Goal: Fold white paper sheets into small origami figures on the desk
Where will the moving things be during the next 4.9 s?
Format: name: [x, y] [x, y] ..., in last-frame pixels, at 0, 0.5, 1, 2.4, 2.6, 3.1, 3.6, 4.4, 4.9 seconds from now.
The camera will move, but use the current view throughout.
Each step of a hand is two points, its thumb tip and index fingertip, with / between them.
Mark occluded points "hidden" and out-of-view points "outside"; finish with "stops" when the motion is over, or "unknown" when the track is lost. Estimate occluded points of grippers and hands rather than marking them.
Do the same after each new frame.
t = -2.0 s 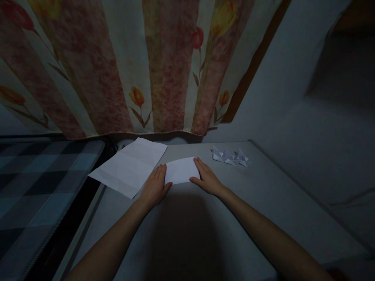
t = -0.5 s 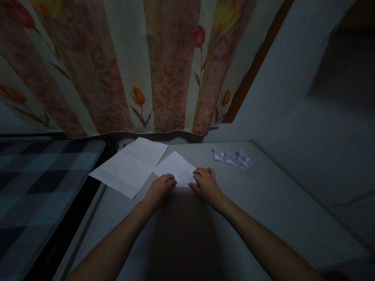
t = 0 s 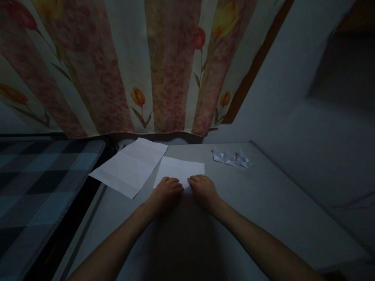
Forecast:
left hand: [179, 194]/[184, 192] [171, 204]/[186, 189] [173, 184]/[175, 177] [182, 193]/[183, 179] [182, 193]/[183, 181] [182, 194]/[181, 184] [181, 194]/[172, 177] [181, 192]/[180, 176] [179, 186]/[183, 177]
right hand: [192, 185]/[188, 183] [190, 187]/[189, 173] [186, 193]/[185, 179] [188, 172]/[180, 162] [188, 170]/[180, 164] [187, 182]/[177, 176] [195, 190]/[191, 174] [187, 174]/[186, 170] [187, 176]/[188, 179]

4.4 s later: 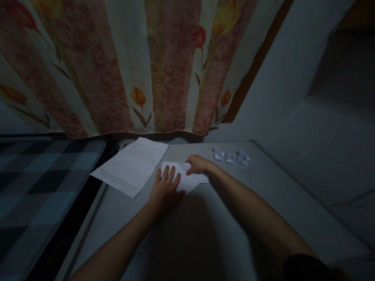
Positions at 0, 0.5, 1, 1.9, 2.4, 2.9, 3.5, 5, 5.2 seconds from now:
folded white paper sheet: [182, 176] [182, 173] [182, 174] [183, 175] [185, 174] [173, 168] [173, 166] [183, 183] [185, 184]
left hand: [183, 191]/[181, 176] [180, 185]/[184, 176] [173, 182]/[176, 174] [173, 188]/[178, 184] [175, 182]/[179, 175] [174, 174]/[171, 176] [174, 173]/[175, 171] [177, 192]/[182, 183] [175, 194]/[185, 186]
right hand: [188, 173]/[187, 169] [188, 176]/[189, 178] [193, 180]/[190, 176] [205, 185]/[196, 183] [201, 170]/[195, 168] [177, 178]/[177, 171] [177, 179]/[179, 168] [196, 189]/[187, 186] [196, 193]/[187, 192]

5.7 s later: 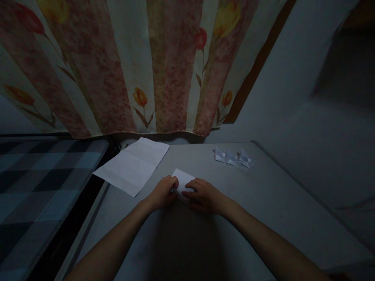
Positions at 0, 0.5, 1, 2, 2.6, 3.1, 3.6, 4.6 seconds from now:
left hand: [171, 194]/[176, 190] [180, 202]/[183, 189] [171, 180]/[174, 176] [171, 177]/[171, 176] [174, 185]/[177, 182] [182, 189]/[183, 175] [184, 193]/[184, 178] [179, 192]/[180, 175]
right hand: [191, 205]/[183, 197] [193, 196]/[189, 181] [194, 180]/[196, 182] [192, 177]/[190, 175] [189, 182]/[187, 176] [188, 176]/[185, 173] [190, 173]/[185, 165] [189, 188]/[185, 178]

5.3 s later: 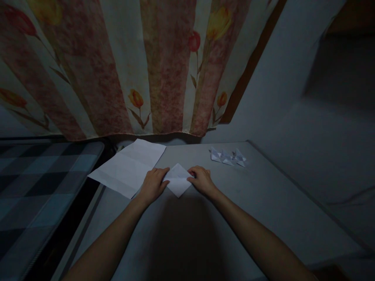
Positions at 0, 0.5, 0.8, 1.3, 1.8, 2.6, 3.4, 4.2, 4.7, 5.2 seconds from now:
folded white paper sheet: [178, 180] [179, 191] [180, 190] [180, 180] [178, 178] [178, 176] [179, 184] [179, 184] [180, 184] [179, 179]
left hand: [168, 181]/[169, 171] [167, 186]/[170, 186] [179, 203]/[173, 193] [174, 189]/[176, 183] [171, 180]/[170, 178] [182, 191]/[174, 167] [165, 190]/[177, 183] [173, 182]/[175, 174] [174, 182]/[176, 178] [172, 177]/[172, 176]
right hand: [189, 177]/[187, 174] [188, 186]/[184, 186] [186, 190]/[184, 186] [181, 185]/[184, 182] [179, 177]/[182, 176] [176, 182]/[178, 169] [191, 186]/[180, 183] [182, 179]/[186, 181] [185, 182]/[184, 175] [186, 176]/[186, 174]

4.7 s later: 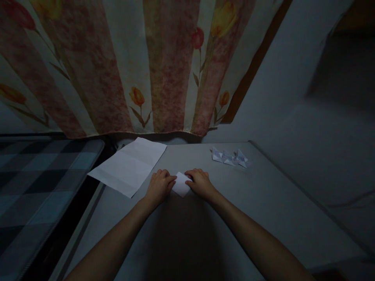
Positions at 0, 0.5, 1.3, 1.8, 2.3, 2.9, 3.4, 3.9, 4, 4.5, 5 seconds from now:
left hand: [174, 182]/[177, 178] [173, 177]/[173, 176] [174, 182]/[176, 177] [172, 182]/[173, 177] [171, 182]/[173, 184] [170, 189]/[171, 193] [182, 193]/[172, 192] [177, 189]/[173, 173] [176, 184]/[174, 172] [175, 177]/[171, 175] [183, 187]/[177, 174]
right hand: [186, 181]/[185, 175] [187, 176]/[187, 174] [186, 178]/[180, 173] [185, 181]/[182, 176] [189, 182]/[184, 184] [188, 190]/[187, 192] [187, 188]/[186, 189] [186, 188]/[181, 182] [185, 186]/[184, 183] [177, 186]/[177, 180] [179, 179]/[184, 180]

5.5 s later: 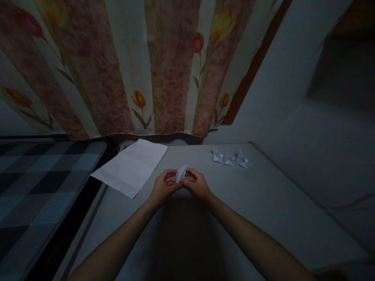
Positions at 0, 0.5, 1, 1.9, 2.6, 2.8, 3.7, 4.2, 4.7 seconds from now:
folded white paper sheet: [181, 175] [179, 178] [179, 181] [178, 181] [178, 177] [179, 178] [179, 181] stops
left hand: [183, 185]/[176, 174] [174, 180]/[178, 172] [178, 181]/[174, 178] [175, 177]/[173, 172] [178, 188]/[177, 179] [179, 189]/[177, 177] [177, 182]/[176, 182] [178, 182]/[172, 187] [179, 183]/[171, 190]
right hand: [180, 180]/[179, 171] [184, 178]/[180, 173] [182, 184]/[181, 176] [178, 188]/[182, 184] [183, 186]/[179, 175] [183, 186]/[181, 178] [182, 183]/[182, 181] [182, 181]/[186, 185] [183, 182]/[186, 185]

